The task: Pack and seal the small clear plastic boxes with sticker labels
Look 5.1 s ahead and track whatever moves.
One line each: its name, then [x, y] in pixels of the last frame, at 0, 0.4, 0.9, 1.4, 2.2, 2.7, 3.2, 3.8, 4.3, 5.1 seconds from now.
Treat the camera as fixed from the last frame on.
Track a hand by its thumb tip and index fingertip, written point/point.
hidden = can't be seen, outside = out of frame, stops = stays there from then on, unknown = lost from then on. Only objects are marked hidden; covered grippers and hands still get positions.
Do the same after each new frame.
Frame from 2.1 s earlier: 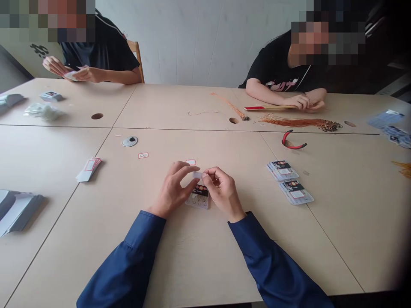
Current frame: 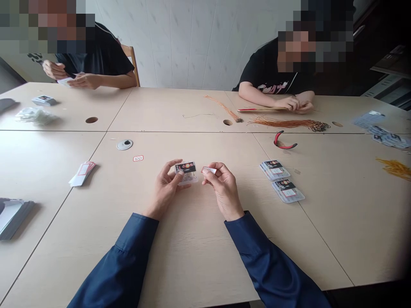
clear plastic box with black label: [186, 174] [190, 177] [193, 174] stops
small white sticker label: [209, 171] [214, 168] [197, 178] [193, 180] stops
left hand: [186, 170]/[183, 161] [191, 177]/[190, 163] [186, 180]/[190, 162] [185, 178]/[190, 163] [185, 178]/[192, 163] [185, 179]/[192, 163] [185, 180]/[192, 163] [185, 180]/[192, 164] [185, 179]/[192, 163] [188, 177]/[192, 164]
right hand: [204, 170]/[208, 169] [210, 168]/[214, 166] [193, 178]/[195, 176] [190, 181]/[191, 179] stops

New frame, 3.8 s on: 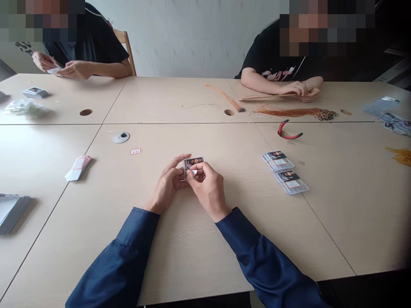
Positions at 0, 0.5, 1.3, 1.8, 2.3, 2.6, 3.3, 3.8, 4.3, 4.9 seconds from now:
left hand: [184, 172]/[191, 155] [184, 171]/[192, 155] [187, 169]/[191, 156] [185, 171]/[192, 155] [183, 169]/[189, 155] [184, 170]/[189, 154] [185, 171]/[190, 155] [191, 169]/[190, 155] stops
right hand: [189, 171]/[191, 173] [189, 171]/[191, 172] [189, 172]/[191, 171] [193, 169]/[193, 173] [193, 173]/[197, 177] [198, 173]/[198, 177] stops

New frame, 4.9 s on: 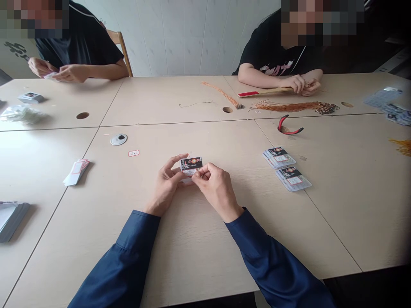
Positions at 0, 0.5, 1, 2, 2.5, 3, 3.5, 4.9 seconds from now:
clear plastic box with black label: [191, 169] [191, 169] [191, 169] [191, 169] [189, 168] [191, 168] [188, 166] [297, 172]
small white sticker label: [189, 173] [189, 172] [191, 172] [190, 172] [189, 171] [189, 172] [187, 170] [299, 175]
left hand: [191, 170]/[188, 155] [185, 169]/[188, 155] [194, 169]/[188, 156] [196, 170]/[189, 156] [190, 169]/[188, 155] [193, 170]/[188, 155] [190, 169]/[184, 155] [185, 164]/[185, 156]
right hand: [196, 174]/[199, 178] [196, 175]/[199, 178] [195, 175]/[200, 179] [194, 173]/[200, 179] [198, 169]/[204, 178] [197, 166]/[204, 167] [193, 167]/[197, 168] [320, 175]/[322, 173]

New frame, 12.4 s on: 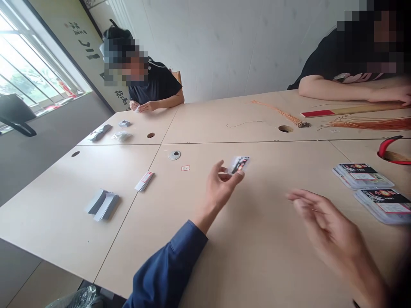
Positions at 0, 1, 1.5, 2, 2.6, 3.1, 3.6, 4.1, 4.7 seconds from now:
clear plastic box with black label: [239, 166] [252, 190] [242, 197] [239, 194] stops
left hand: [242, 170]/[224, 161] [237, 184]/[244, 182] [234, 181]/[252, 179] [230, 178]/[245, 178] [242, 183]/[246, 180] [226, 177]/[245, 177] [228, 178]/[245, 178] stops
right hand: [297, 202]/[292, 193] [270, 180]/[256, 180] [260, 185]/[253, 180] [255, 188]/[252, 185] [258, 186]/[251, 184] [257, 190]/[255, 186] [239, 201]/[242, 206] [236, 202]/[240, 210] [236, 201]/[241, 210]

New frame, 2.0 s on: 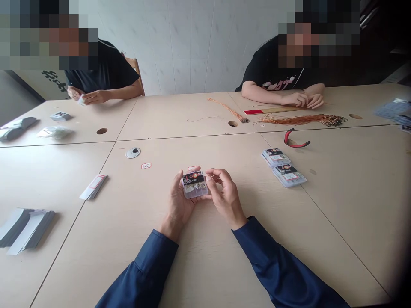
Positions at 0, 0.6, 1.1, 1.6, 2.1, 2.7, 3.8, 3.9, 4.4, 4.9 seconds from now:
left hand: [186, 170]/[200, 168] [196, 174]/[200, 170] [183, 170]/[200, 168] [185, 171]/[199, 169] [185, 172]/[198, 171] [186, 172]/[198, 171] [187, 172]/[200, 172] [188, 172]/[199, 172] [190, 171]/[201, 170] [191, 170]/[201, 170]
right hand: [207, 177]/[206, 174] [209, 175]/[206, 173] [209, 178]/[207, 175] [195, 190]/[198, 194] [193, 192]/[196, 199] [193, 191]/[197, 199] [193, 190]/[197, 199] [193, 191]/[197, 199] [192, 190]/[198, 196] [191, 190]/[198, 196]

